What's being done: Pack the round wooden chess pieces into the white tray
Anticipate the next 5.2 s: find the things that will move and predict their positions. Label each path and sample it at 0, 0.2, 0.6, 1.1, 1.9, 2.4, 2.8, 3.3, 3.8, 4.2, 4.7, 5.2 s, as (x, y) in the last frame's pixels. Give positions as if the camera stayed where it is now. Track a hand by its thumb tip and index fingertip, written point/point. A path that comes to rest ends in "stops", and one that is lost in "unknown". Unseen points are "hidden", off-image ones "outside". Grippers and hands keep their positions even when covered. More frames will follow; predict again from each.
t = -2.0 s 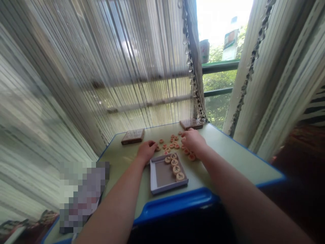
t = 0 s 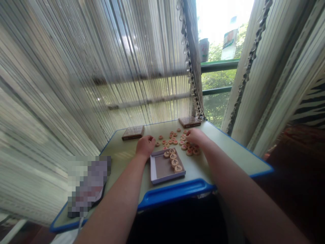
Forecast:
round wooden chess piece: hidden hidden hidden (185, 139) (166, 137) (166, 140) (165, 147) (166, 152) stops
left hand: (154, 139)/(155, 140) (153, 137)/(154, 139) (153, 136)/(156, 139) (160, 145)/(159, 143) (165, 138)/(163, 134) (167, 140)/(164, 138) (157, 135)/(158, 135) (161, 140)/(161, 141) stops
right hand: (187, 139)/(187, 137) (188, 139)/(187, 137) (188, 140)/(186, 136) (186, 140)/(185, 139) (166, 140)/(164, 136) (165, 142)/(164, 138) (166, 149)/(165, 146) (168, 156)/(166, 153) stops

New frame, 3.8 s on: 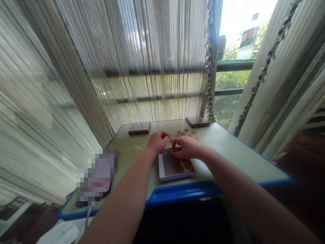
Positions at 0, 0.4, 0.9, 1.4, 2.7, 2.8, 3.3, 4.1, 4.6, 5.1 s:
round wooden chess piece: hidden hidden hidden hidden hidden hidden hidden (193, 137) (170, 156) (171, 158)
right hand: (176, 154)/(174, 150) (176, 153)/(174, 149) (176, 152)/(174, 149) (175, 152)/(173, 148) (191, 140)/(191, 139) (191, 140)/(192, 140) (192, 143)/(194, 143) (192, 141)/(190, 136) (171, 162)/(169, 159) (172, 162)/(170, 161)

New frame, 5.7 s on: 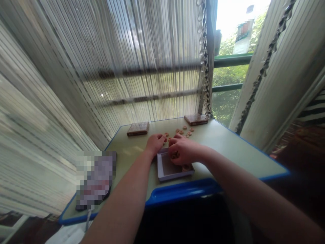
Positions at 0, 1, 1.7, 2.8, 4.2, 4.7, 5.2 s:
right hand: (174, 161)/(172, 160) (175, 160)/(171, 158) (175, 160)/(172, 160) (175, 158)/(171, 159) (202, 155)/(194, 142) (198, 143)/(195, 139) (200, 139)/(198, 136)

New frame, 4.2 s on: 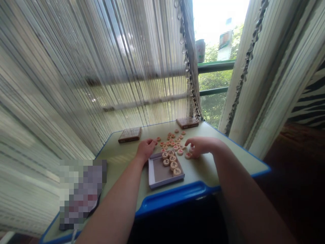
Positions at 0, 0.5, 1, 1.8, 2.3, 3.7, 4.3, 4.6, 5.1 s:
round wooden chess piece: hidden hidden (191, 141) (188, 134) (165, 161) stops
round wooden chess piece: hidden hidden hidden hidden hidden hidden (181, 145) (172, 140) (169, 143)
left hand: (157, 140)/(157, 145) (157, 140)/(157, 146) (157, 140)/(157, 146) (157, 142)/(157, 147) (157, 140)/(158, 147) (158, 142)/(157, 148) (158, 140)/(157, 144) (168, 148)/(167, 142) (171, 148)/(171, 140)
right hand: (193, 159)/(186, 146) (190, 147)/(186, 142) (190, 142)/(189, 139) (185, 138)/(186, 137) (166, 165)/(167, 158) (182, 147)/(181, 146) (178, 148)/(182, 147) (171, 140)/(175, 141) (168, 142)/(172, 144)

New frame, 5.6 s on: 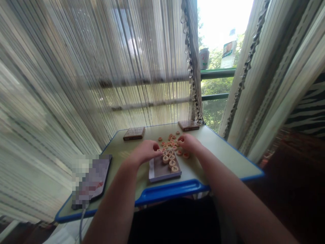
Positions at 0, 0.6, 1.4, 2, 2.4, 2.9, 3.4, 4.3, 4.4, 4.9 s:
round wooden chess piece: (159, 150) (160, 163) (160, 167) (160, 167) (160, 167) (160, 167) (160, 167) (164, 170) stops
left hand: (163, 153)/(160, 153) (161, 166)/(160, 165) (161, 147)/(159, 153) (162, 141)/(163, 147) (162, 140)/(164, 150) unknown
right hand: (178, 143)/(178, 143) (190, 138)/(189, 136) (180, 141)/(177, 140) (184, 139)/(182, 138) (180, 144)/(178, 141) (180, 144)/(181, 142) (179, 142)/(180, 141) (164, 166)/(164, 164) (164, 171)/(164, 170) (165, 171)/(165, 171)

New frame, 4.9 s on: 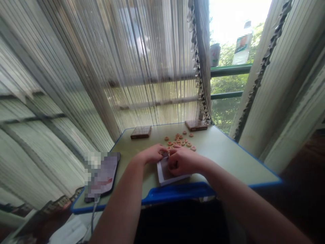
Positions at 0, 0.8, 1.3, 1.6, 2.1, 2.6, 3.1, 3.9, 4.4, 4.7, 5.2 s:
round wooden chess piece: hidden hidden (189, 143) (180, 139) (180, 161) (174, 163) stops
left hand: (162, 158)/(171, 156) (162, 157)/(171, 153) (164, 155)/(168, 153) (164, 152)/(165, 147) (165, 162)/(164, 156) (175, 170)/(176, 160) (174, 167)/(171, 165) stops
right hand: (173, 170)/(172, 171) (180, 151)/(175, 147) (188, 143)/(190, 143) (179, 139)/(180, 137) (181, 160)/(183, 157) (175, 164)/(176, 161) (182, 156)/(180, 154) (180, 157)/(179, 158) stops

